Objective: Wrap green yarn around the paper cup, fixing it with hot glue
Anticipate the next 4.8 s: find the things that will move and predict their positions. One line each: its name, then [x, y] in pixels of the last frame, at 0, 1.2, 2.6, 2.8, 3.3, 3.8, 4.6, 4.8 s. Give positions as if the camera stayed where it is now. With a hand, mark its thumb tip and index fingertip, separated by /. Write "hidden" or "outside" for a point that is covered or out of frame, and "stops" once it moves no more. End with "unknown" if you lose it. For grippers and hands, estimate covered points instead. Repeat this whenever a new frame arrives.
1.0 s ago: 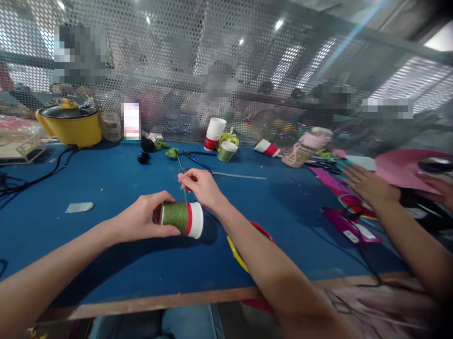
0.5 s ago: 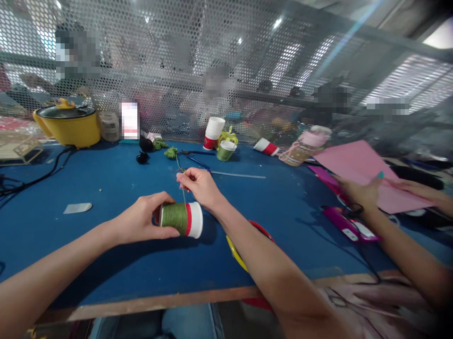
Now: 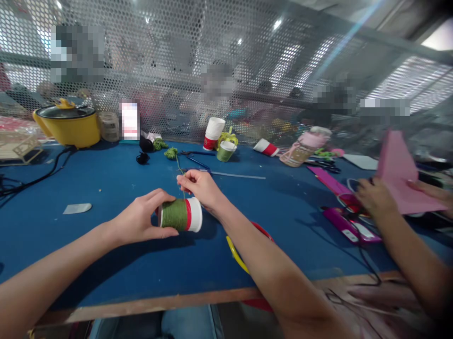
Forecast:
paper cup wrapped in green yarn: [181, 215] [180, 213] [170, 198] [172, 205] [175, 216] [176, 214] [173, 206] [171, 203]
green yarn: [173, 155] [174, 155] [169, 154] [167, 154] [167, 155] [170, 159] [161, 142] [161, 142]
left hand: [175, 230]/[174, 204] [173, 226]/[180, 202] [168, 207]/[168, 187] [169, 214]/[172, 191] [173, 225]/[176, 202] [173, 225]/[173, 203] [170, 217]/[168, 195] [168, 214]/[166, 192]
right hand: [176, 176]/[182, 184] [173, 189]/[182, 194] [180, 172]/[177, 184] [181, 170]/[171, 182] [173, 168]/[162, 183] [175, 122]/[169, 135] [203, 178]/[209, 179] [206, 186]/[205, 185]

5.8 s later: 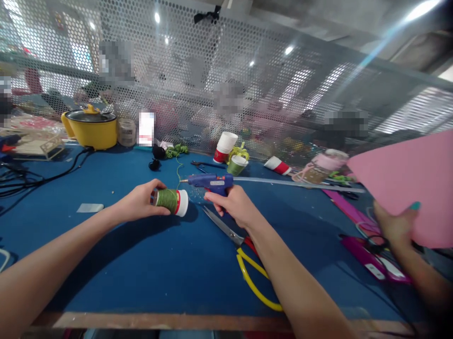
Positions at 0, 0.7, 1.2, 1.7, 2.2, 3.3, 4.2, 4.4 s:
blue hot glue gun: [213, 184] [206, 193] [205, 193] [205, 196] [205, 198] [205, 193] [205, 196] [205, 197]
right hand: [205, 194]/[209, 201] [202, 201]/[209, 207] [204, 201]/[208, 208] [203, 204]/[211, 213] [203, 206]/[210, 215] [204, 201]/[212, 210] [203, 203]/[211, 213] [203, 204]/[210, 214]

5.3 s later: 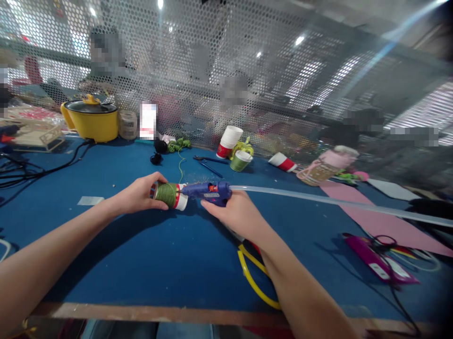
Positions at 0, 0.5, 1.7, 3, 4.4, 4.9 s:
blue hot glue gun: [210, 191] [209, 187] [211, 190] [209, 193] [215, 170] [205, 181]
left hand: [168, 206]/[166, 186] [171, 207]/[169, 188] [171, 190]/[160, 185] [171, 184]/[159, 187] [170, 199]/[165, 181] [170, 203]/[170, 182]
right hand: [205, 200]/[214, 210] [205, 196]/[213, 204] [205, 198]/[211, 207] [204, 200]/[215, 213] [210, 178]/[214, 182] [207, 176]/[211, 180]

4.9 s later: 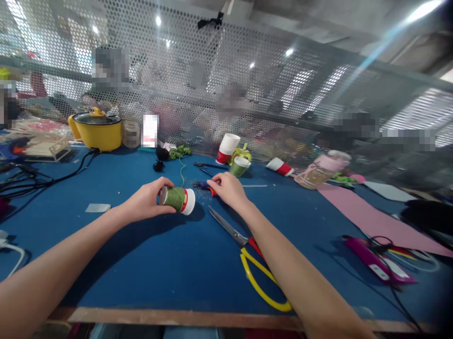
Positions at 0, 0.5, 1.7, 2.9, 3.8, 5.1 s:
paper cup wrapped in green yarn: [178, 200] [177, 201] [186, 210] [190, 207] [189, 202] [186, 201]
blue hot glue gun: [206, 186] [219, 187] stops
left hand: [174, 208]/[173, 188] [175, 211]/[173, 190] [182, 219]/[177, 201] [184, 222]/[180, 199] [183, 215]/[185, 196] [183, 215]/[184, 190]
right hand: [208, 181]/[212, 185] [179, 191]/[180, 194] [190, 184]/[191, 180] [189, 187]/[190, 183] [191, 183]/[190, 180] [190, 185]/[188, 183]

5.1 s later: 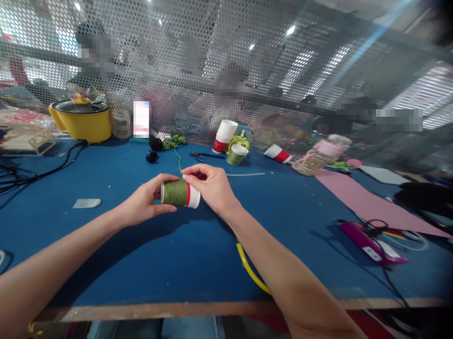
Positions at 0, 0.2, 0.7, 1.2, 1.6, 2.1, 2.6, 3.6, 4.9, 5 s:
paper cup wrapped in green yarn: [180, 193] [179, 193] [179, 200] [176, 208] [173, 197] [172, 194] [169, 194] stops
blue hot glue gun: hidden hidden hidden [217, 178] [208, 178] [208, 169] [211, 176] [208, 186] stops
left hand: [177, 208]/[178, 182] [178, 207]/[177, 183] [179, 206]/[177, 190] [179, 200]/[178, 194] [171, 191]/[171, 186] [172, 191]/[168, 183] [169, 183]/[164, 185] [167, 180]/[161, 183] [170, 187]/[165, 181] [169, 186]/[164, 181]
right hand: [184, 176]/[181, 174] [184, 177]/[179, 174] [181, 179]/[177, 176] [175, 181]/[171, 178] [214, 187]/[218, 186] [212, 180]/[212, 181] [204, 189]/[204, 191] [201, 195]/[204, 200] [203, 193]/[214, 203] [203, 193]/[213, 202]

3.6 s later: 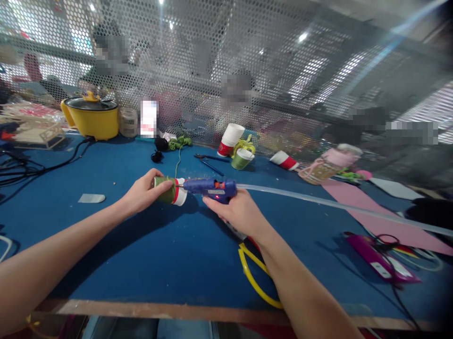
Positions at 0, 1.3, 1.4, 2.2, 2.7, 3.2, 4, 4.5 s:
left hand: [172, 181]/[165, 183] [174, 188]/[169, 181] [174, 186]/[168, 181] [171, 180]/[164, 182] [170, 180]/[163, 182] [173, 187]/[168, 181] [176, 197]/[177, 184] [176, 198]/[177, 184]
right hand: [206, 197]/[208, 202] [208, 195]/[218, 206] [208, 196]/[217, 206] [206, 200]/[211, 210] [205, 202]/[208, 208] [208, 196]/[219, 207] stops

